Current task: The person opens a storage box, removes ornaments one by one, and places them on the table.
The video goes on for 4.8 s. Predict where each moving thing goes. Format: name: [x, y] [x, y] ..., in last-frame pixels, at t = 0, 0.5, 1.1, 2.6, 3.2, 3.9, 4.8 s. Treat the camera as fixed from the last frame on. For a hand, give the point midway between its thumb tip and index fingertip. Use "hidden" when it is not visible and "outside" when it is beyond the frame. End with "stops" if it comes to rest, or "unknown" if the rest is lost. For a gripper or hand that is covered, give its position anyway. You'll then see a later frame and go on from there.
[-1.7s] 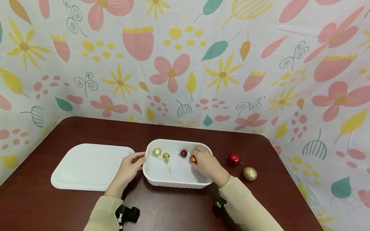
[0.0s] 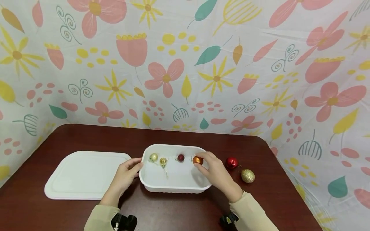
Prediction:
orange ball ornament: [198, 160] [204, 159] [212, 158] [230, 163] [236, 166] [240, 168] [235, 170]
right hand: [201, 161] [208, 159] [217, 158] [235, 162] [241, 165] [245, 167] [239, 170]

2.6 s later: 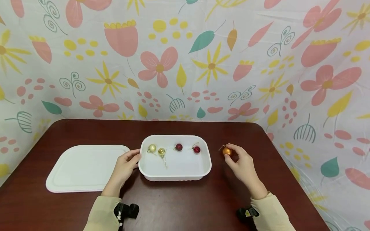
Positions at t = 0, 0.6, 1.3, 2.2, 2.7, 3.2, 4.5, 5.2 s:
orange ball ornament: [227, 151] [233, 154] [237, 155] [232, 158] [231, 159] [233, 158] hidden [235, 155]
right hand: [232, 150] [238, 153] [242, 154] [236, 158] [235, 158] [236, 157] [222, 148] [208, 147]

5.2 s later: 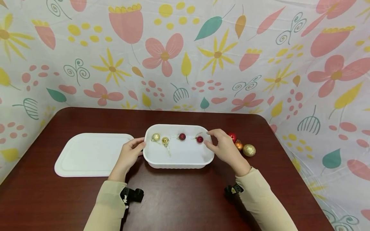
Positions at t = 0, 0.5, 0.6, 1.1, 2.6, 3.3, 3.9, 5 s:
small matte burgundy ball ornament: [182, 137] [182, 137] [182, 137] [182, 137] [181, 141] [181, 143] [189, 140] [203, 138]
right hand: [212, 138] [203, 137] [201, 137] [194, 138] [186, 142] [188, 144] [194, 142] [207, 139]

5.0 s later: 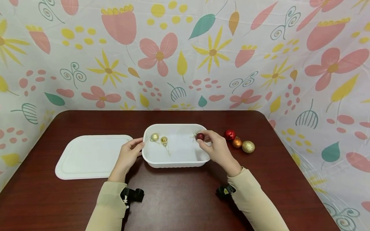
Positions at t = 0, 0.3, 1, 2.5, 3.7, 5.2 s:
small matte burgundy ball ornament: [201, 137] [204, 136] [214, 136] [231, 146] [233, 149] [235, 165]
right hand: [205, 137] [209, 137] [219, 137] [236, 146] [238, 148] [227, 141]

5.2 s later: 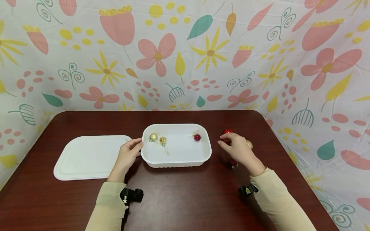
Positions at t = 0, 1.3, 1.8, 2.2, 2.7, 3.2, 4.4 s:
right hand: [225, 140] [205, 137] [201, 137] [199, 139] [200, 140] [199, 141] [203, 139]

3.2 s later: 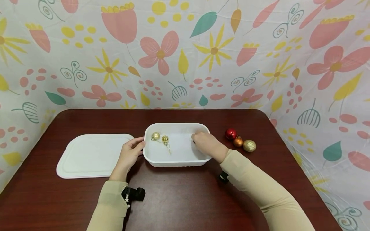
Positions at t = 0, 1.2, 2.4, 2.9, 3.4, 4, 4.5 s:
small shiny red ball ornament: hidden [202, 139] [219, 140] [231, 142] [236, 145] [234, 150] [232, 148]
right hand: [202, 141] [206, 139] [224, 140] [236, 142] [241, 145] [239, 150] [238, 147]

